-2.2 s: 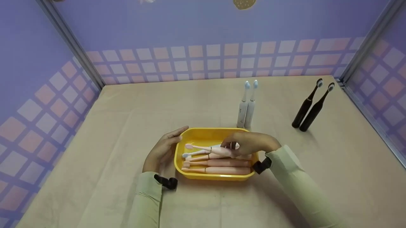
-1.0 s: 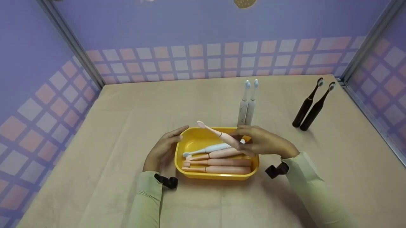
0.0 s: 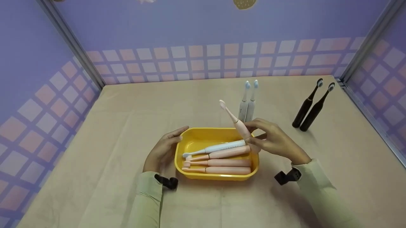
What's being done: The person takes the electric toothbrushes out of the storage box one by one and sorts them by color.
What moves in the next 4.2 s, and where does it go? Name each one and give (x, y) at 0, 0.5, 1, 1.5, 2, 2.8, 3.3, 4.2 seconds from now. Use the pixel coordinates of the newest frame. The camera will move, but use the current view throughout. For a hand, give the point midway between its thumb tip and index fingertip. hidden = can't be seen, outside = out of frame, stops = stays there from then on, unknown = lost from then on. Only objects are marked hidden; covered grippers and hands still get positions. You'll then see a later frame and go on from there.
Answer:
pink electric toothbrush: (240, 127) (252, 124) (256, 126) (258, 129) (261, 131) (263, 134) stops
right hand: (241, 132) (251, 128) (255, 130) (256, 133) (258, 134) (260, 136) stops

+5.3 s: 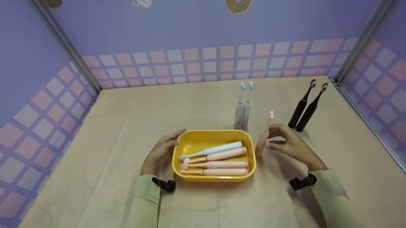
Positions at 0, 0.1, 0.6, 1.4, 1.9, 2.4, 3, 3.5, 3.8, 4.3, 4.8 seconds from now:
right hand: (263, 135) (266, 133) (272, 140) (259, 150) (245, 152) (236, 155) (229, 156) (223, 157) (223, 159) stops

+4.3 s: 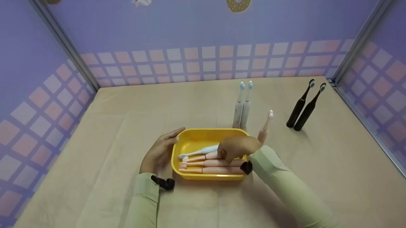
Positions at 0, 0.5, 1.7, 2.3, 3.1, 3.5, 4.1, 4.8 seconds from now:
pink electric toothbrush: (216, 163) (216, 163) (215, 163) (215, 163) hidden hidden (215, 159) (214, 154)

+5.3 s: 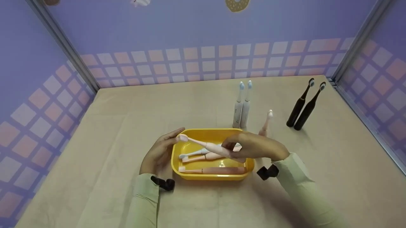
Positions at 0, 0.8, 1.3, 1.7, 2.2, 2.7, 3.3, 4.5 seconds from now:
pink electric toothbrush: (217, 149) (226, 144) (235, 141) (246, 138) (256, 140) (263, 141) (269, 140) (272, 138)
right hand: (224, 151) (233, 148) (241, 146) (250, 146) (258, 147) (264, 147) (268, 145) (268, 141)

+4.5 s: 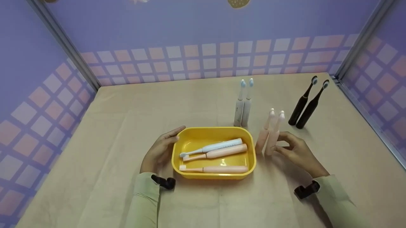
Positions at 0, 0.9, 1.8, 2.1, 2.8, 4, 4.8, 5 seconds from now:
right hand: (270, 140) (268, 140) (268, 139) (268, 140) (268, 138) (285, 128) (265, 137) (256, 141)

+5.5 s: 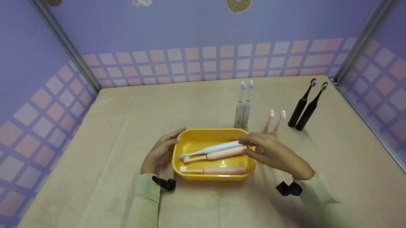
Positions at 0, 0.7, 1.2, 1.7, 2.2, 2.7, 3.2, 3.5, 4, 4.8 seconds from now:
right hand: (239, 145) (220, 139) (215, 138) (212, 140) (212, 143) (215, 147) (214, 146) (216, 146) stops

